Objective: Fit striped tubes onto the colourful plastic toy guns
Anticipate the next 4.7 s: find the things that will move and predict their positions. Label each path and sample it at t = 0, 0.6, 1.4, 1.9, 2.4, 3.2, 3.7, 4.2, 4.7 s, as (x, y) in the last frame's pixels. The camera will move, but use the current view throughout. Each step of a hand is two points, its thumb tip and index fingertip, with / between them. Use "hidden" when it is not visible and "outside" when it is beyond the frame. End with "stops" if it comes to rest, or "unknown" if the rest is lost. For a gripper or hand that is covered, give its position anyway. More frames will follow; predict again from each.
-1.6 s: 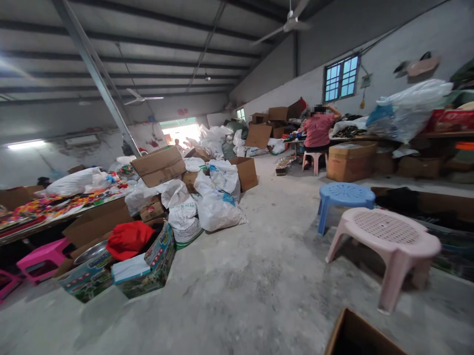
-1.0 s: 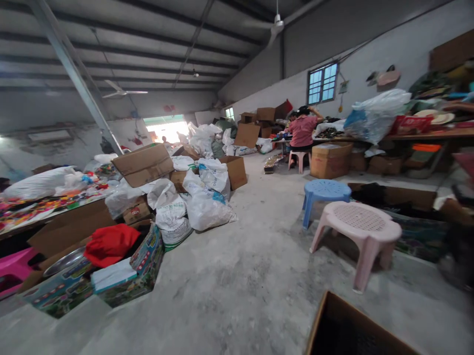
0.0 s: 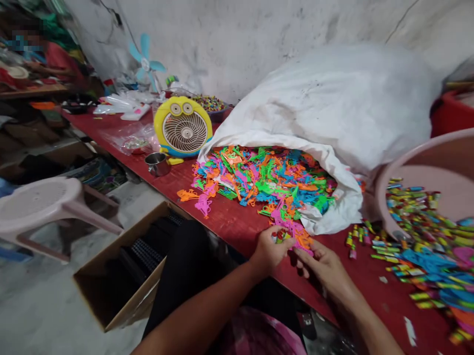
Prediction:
bunch of striped tubes: (281, 236) (293, 239) (297, 243) (298, 246) (276, 232) (278, 231) (279, 232) (278, 231) (283, 233)
pink and orange toy guns: (300, 237) (339, 238) (326, 239) (396, 257) (456, 259) stops
pink toy guns: hidden hidden (293, 225) (293, 225) (293, 225) (296, 227) (312, 233) (338, 228) (308, 237)
left hand: (296, 238)/(290, 235) (307, 242)/(303, 239) (309, 246)/(309, 244) (314, 248)/(315, 244) (292, 229)/(287, 233) (294, 230)/(290, 232) (293, 231)/(289, 235) (296, 230)/(292, 235) (302, 230)/(298, 241)
right hand: (295, 249)/(296, 256) (325, 245)/(324, 249) (315, 249)/(314, 249) (378, 260)/(370, 271) unknown

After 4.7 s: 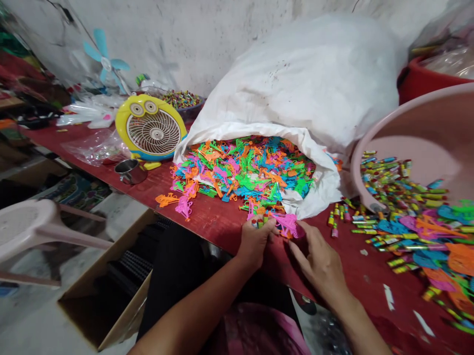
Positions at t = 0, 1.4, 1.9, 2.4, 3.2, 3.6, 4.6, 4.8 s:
bunch of striped tubes: (261, 224) (277, 235) (282, 238) (249, 219) (264, 229) (259, 225) (276, 234) (276, 234)
pink toy guns: (287, 224) (304, 232) (316, 232) outside hidden hidden hidden hidden
orange and blue toy guns: (285, 228) (285, 228) (285, 228) (285, 228) (288, 241) (327, 214) (307, 229) (306, 229)
left hand: (278, 219)/(276, 229) (293, 234)/(294, 233) (294, 236)/(297, 243) (265, 216)/(263, 209) (278, 225)/(280, 227) (276, 221)/(271, 223) (294, 235)/(295, 236) (293, 235)/(294, 233)
right hand: (292, 241)/(294, 223) (300, 244)/(298, 251) (313, 242)/(308, 252) (426, 230)/(442, 218) (291, 241)/(293, 242) (336, 218)/(334, 209) (302, 237)/(308, 231) (300, 238)/(305, 232)

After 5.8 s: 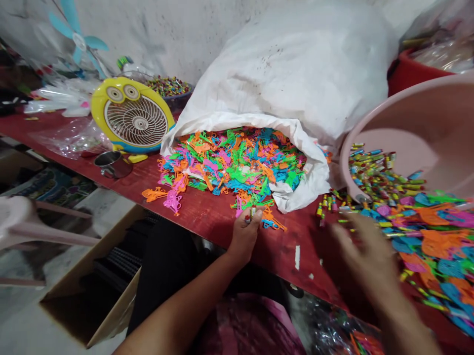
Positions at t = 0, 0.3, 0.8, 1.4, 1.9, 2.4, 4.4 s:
bunch of striped tubes: (248, 218) (243, 215) (261, 223) (268, 224) (273, 229) (271, 229) (258, 221)
orange and blue toy guns: (271, 221) (276, 218) (281, 222) (308, 230) (304, 232) (296, 231) (432, 237)
green and orange toy guns: (263, 207) (263, 207) (263, 207) (263, 207) (263, 207) (263, 207) (276, 218)
left hand: (262, 210)/(262, 220) (255, 208)/(259, 216) (277, 220)/(269, 233) (284, 221)/(284, 225) (288, 230)/(286, 231) (282, 230)/(283, 229) (268, 218)/(269, 220)
right hand: (337, 226)/(335, 210) (287, 227)/(280, 224) (287, 239)/(280, 228) (305, 234)/(297, 227) (302, 234)/(297, 238) (295, 236)/(293, 241) (277, 230)/(283, 235)

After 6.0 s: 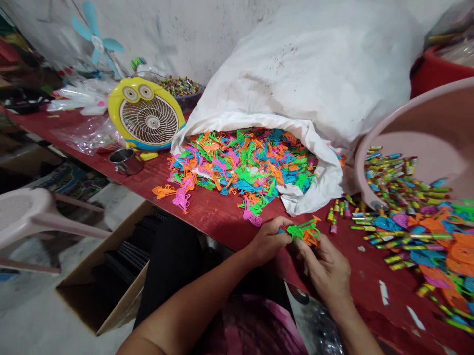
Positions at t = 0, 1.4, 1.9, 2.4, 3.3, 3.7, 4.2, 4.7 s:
green and orange toy guns: (258, 207) (258, 207) (266, 212) (292, 225) (273, 208) stops
pink toy gun: (251, 215) (254, 216) (243, 210) stops
handful of striped tubes: hidden hidden hidden hidden hidden (304, 214) (322, 224) (313, 220)
left hand: (293, 240)/(296, 233) (255, 214)/(248, 209) (247, 209)/(243, 205) (283, 225)/(285, 207) (326, 236)/(334, 223) (306, 218)/(310, 212) (323, 227)/(333, 213) (317, 223)/(319, 208)

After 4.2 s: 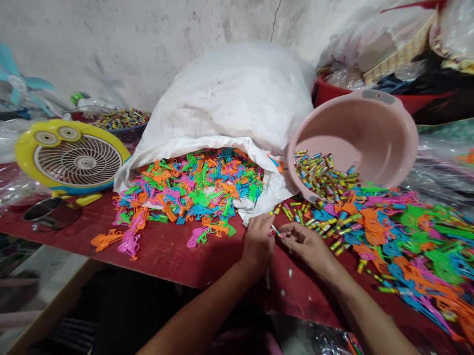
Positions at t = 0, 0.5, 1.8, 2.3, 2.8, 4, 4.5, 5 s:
handful of striped tubes: (272, 231) (265, 229) (265, 233) (257, 226) (260, 227) (255, 225) (259, 226) (263, 231)
left hand: (272, 234)/(279, 218) (268, 231)/(269, 215) (270, 234)/(274, 220) (263, 228)/(266, 220) (271, 225)/(268, 225) (268, 223)/(265, 226) (274, 226)/(268, 227) (272, 234)/(271, 228)
right hand: (282, 238)/(279, 234) (282, 216)/(269, 211) (270, 222)/(270, 226) (273, 225)/(277, 231) (267, 231)/(262, 226) (287, 218)/(291, 221) (286, 223)/(288, 229) (282, 233)/(281, 230)

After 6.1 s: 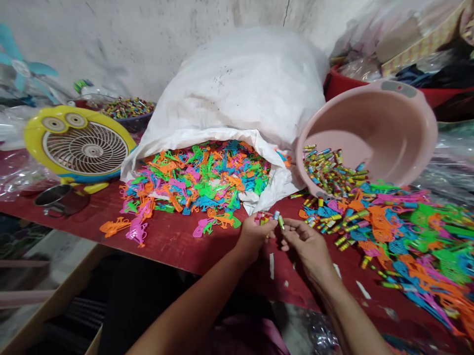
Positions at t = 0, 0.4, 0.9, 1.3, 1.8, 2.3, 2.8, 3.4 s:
handful of striped tubes: (263, 218) (261, 219) (268, 235) (258, 230) (247, 223) (248, 226) (203, 243) (200, 233)
left hand: (278, 220)/(274, 219) (277, 221)/(272, 219) (281, 239)/(280, 231) (282, 244)/(284, 233) (263, 226)/(261, 221) (264, 223)/(259, 223) (219, 238)/(218, 239) (212, 230)/(210, 228)
right hand: (284, 228)/(283, 221) (277, 233)/(273, 216) (268, 244)/(263, 216) (267, 249)/(254, 224) (301, 203)/(292, 199) (269, 227)/(268, 222) (231, 236)/(225, 227) (232, 231)/(237, 226)

